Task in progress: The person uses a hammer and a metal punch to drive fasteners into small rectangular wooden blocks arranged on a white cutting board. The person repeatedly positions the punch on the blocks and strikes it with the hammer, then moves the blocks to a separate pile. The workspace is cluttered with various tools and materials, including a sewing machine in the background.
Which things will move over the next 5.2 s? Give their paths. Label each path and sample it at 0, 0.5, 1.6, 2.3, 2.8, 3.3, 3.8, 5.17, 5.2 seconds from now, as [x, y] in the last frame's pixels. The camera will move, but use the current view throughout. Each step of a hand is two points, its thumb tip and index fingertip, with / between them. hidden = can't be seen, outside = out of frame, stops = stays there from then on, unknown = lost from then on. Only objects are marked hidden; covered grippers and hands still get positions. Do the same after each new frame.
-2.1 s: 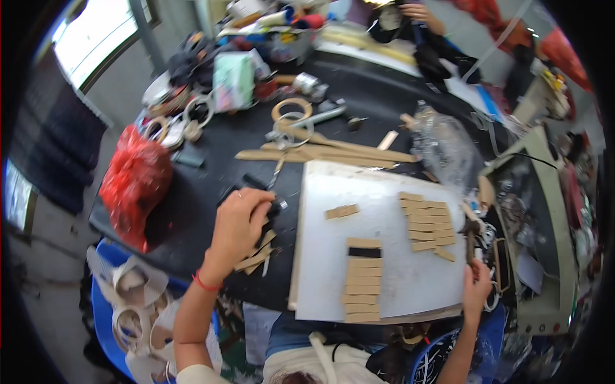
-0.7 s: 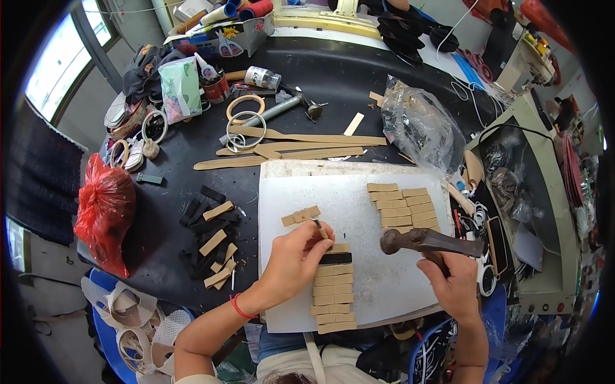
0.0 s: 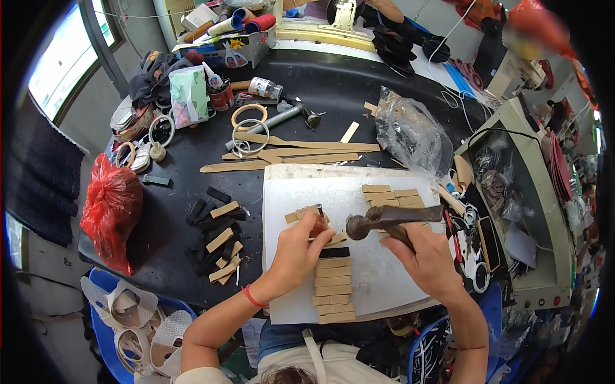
hammer with wooden handle: [394, 223] [386, 239] [375, 237] [402, 234] [398, 251] [497, 216] [398, 241] [375, 259] [376, 258]
slim metal punch: [322, 216] [320, 224] [316, 223] [314, 212] [320, 233] [347, 246] [320, 232] [318, 241] [319, 241]
left hand: [328, 231]/[322, 223] [324, 238]/[331, 226] [325, 235]/[321, 232] [325, 226]/[321, 214] [329, 246]/[330, 237] [339, 255]/[343, 244] [328, 245]/[331, 233] [327, 255]/[329, 247] [327, 255]/[330, 247]
right hand: [382, 242]/[397, 234] [379, 256]/[391, 249] [368, 254]/[388, 248] [393, 251]/[406, 247] [389, 266]/[399, 258] [479, 233]/[471, 231] [386, 263]/[400, 250] [371, 274]/[391, 267] [371, 274]/[391, 267]

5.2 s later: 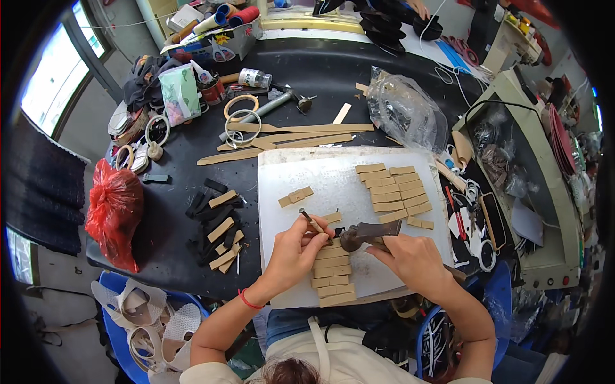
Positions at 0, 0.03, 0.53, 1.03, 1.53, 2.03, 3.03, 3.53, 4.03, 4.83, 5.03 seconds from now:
hammer with wooden handle: [373, 237] [373, 237] [381, 213] [391, 226] [381, 226] [396, 239] [369, 251] [369, 253] [386, 224] [396, 272] [397, 270]
slim metal punch: [313, 223] [314, 223] [329, 235] [317, 227] [319, 211] [314, 234] [323, 232] [319, 239] [335, 235] [313, 274] [334, 300]
left hand: [324, 236]/[325, 228] [324, 236]/[326, 228] [330, 239]/[326, 234] [323, 240]/[329, 223] [327, 229]/[327, 217] [325, 245]/[326, 237] [327, 243]/[324, 235] [323, 250]/[328, 233] [330, 251]/[327, 245] [332, 287]/[335, 275] [343, 309]/[348, 297]
right hand: [369, 253]/[389, 245] [369, 253]/[390, 245] [375, 234]/[393, 225] [380, 247]/[395, 237] [378, 245]/[395, 238] [385, 256]/[399, 248] [369, 268]/[389, 263] [368, 268]/[388, 263] [381, 242]/[400, 237] [384, 286]/[393, 273] [385, 285]/[394, 273]

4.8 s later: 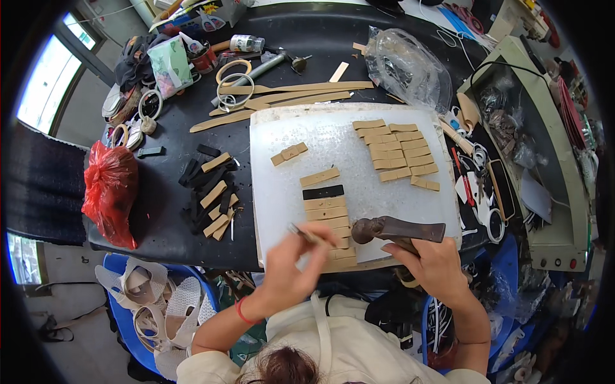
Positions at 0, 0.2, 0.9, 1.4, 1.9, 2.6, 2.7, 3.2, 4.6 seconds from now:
hammer with wooden handle: [400, 235] [401, 233] [409, 230] [417, 229] [417, 229] [417, 229] [417, 229] [428, 204] [391, 175]
slim metal punch: [309, 236] [333, 266] [299, 188] [320, 196] [322, 205] [295, 195] [302, 193] [332, 197] [325, 193]
batch of tan strips with one black strip: [329, 220] [329, 220] [329, 220] [329, 220] [328, 215] [323, 209] stops
left hand: [329, 251]/[333, 237] [342, 276]/[347, 263] [297, 199]/[299, 185] [320, 211]/[319, 197] [316, 212]/[321, 201] [303, 202]/[304, 190] [312, 200]/[310, 189] [327, 210]/[326, 202] [321, 209]/[320, 195]
right hand: [387, 251]/[396, 237] [388, 250]/[397, 237] [405, 236]/[419, 225] [371, 259]/[378, 236] [323, 276]/[324, 238] [407, 244]/[425, 217] [423, 246]/[436, 226] [426, 226]/[436, 218] [384, 206]/[414, 201]

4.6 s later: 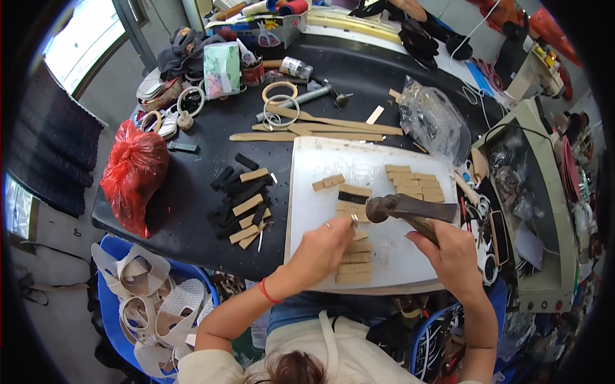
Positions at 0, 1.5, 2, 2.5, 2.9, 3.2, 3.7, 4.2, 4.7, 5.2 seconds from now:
hammer with wooden handle: [413, 214] [394, 246] [415, 234] [394, 249] [390, 254] [481, 231] [385, 261] [447, 242] [380, 262] [396, 274]
slim metal punch: [354, 222] [340, 223] [358, 236] [345, 222] [336, 239] [369, 254] [329, 237] [357, 252] [339, 234] [338, 243]
left hand: [347, 235]/[349, 223] [346, 236]/[345, 226] [351, 247]/[358, 232] [349, 236]/[344, 227] [343, 250]/[344, 241] [354, 264]/[358, 252] [338, 247]/[338, 240] [343, 262]/[347, 254] [346, 246]/[340, 243] [347, 255]/[347, 241]
right hand: [406, 238]/[430, 237] [396, 267]/[420, 266] [421, 250]/[436, 254] [395, 266]/[418, 265] [392, 269]/[415, 269] [451, 260]/[453, 258] [391, 277]/[414, 276] [416, 274]/[429, 265] [389, 281]/[408, 277] [397, 289]/[420, 289]

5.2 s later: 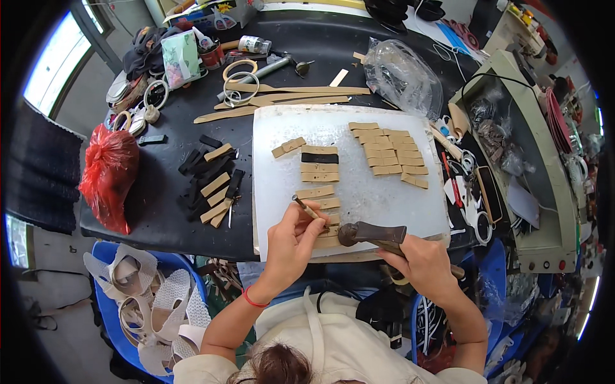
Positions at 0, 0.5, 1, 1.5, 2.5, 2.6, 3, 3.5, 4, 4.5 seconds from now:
hammer with wooden handle: [377, 238] [457, 211] [371, 236] [376, 227] [370, 233] [370, 234] [406, 214] [368, 244] [373, 242] [395, 223]
slim metal punch: [307, 209] [337, 227] [302, 210] [326, 223] [314, 226] [314, 225] [329, 233] [315, 227] [313, 228] [327, 229]
left hand: [319, 221]/[317, 207] [330, 237]/[334, 223] [314, 221]/[311, 209] [321, 234]/[323, 222] [322, 235]/[321, 224] [322, 235]/[320, 226] [329, 243]/[330, 233] [322, 236]/[320, 227] [317, 239]/[320, 226] [322, 236]/[325, 225]
right hand: [379, 254]/[404, 252] [421, 244]/[429, 227] [377, 254]/[401, 253] [388, 248]/[406, 242] [376, 251]/[403, 249] [376, 251]/[403, 249] [399, 241]/[417, 231] [377, 262]/[400, 257] [381, 262]/[404, 256] [388, 242]/[413, 238]

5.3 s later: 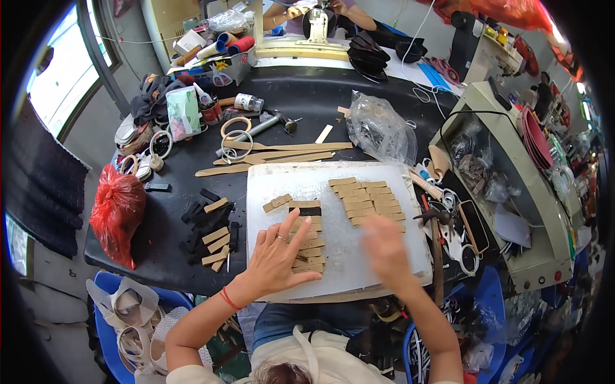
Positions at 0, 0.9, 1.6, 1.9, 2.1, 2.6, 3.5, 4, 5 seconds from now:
hammer with wooden handle: [437, 240] [437, 240] [437, 240] [437, 240] [437, 240] [437, 240] [437, 240] [437, 240] [466, 214]
slim metal punch: hidden hidden hidden [300, 178] [327, 191] [338, 208] [277, 243] [273, 234] [282, 208]
batch of tan strips with one black strip: [307, 240] [300, 171] [301, 172] [302, 167] stops
batch of tan strips: [354, 200] [354, 200] [354, 200] [354, 200] [354, 200] [358, 200] [306, 248] stops
left hand: [318, 277]/[308, 221] [308, 184]/[298, 162] [285, 165]/[282, 153] [309, 167]/[309, 156] [333, 181]/[336, 174] [344, 198]/[348, 190] [284, 233]/[285, 221] [277, 233]/[275, 226] [289, 214]/[289, 205]
right hand: [368, 239]/[365, 224] [282, 247]/[303, 208] [266, 254]/[283, 213] [266, 269]/[278, 225] [255, 321]/[247, 282] [321, 252]/[350, 214] [301, 283]/[329, 238] [314, 274]/[344, 233] [457, 227]/[454, 235]

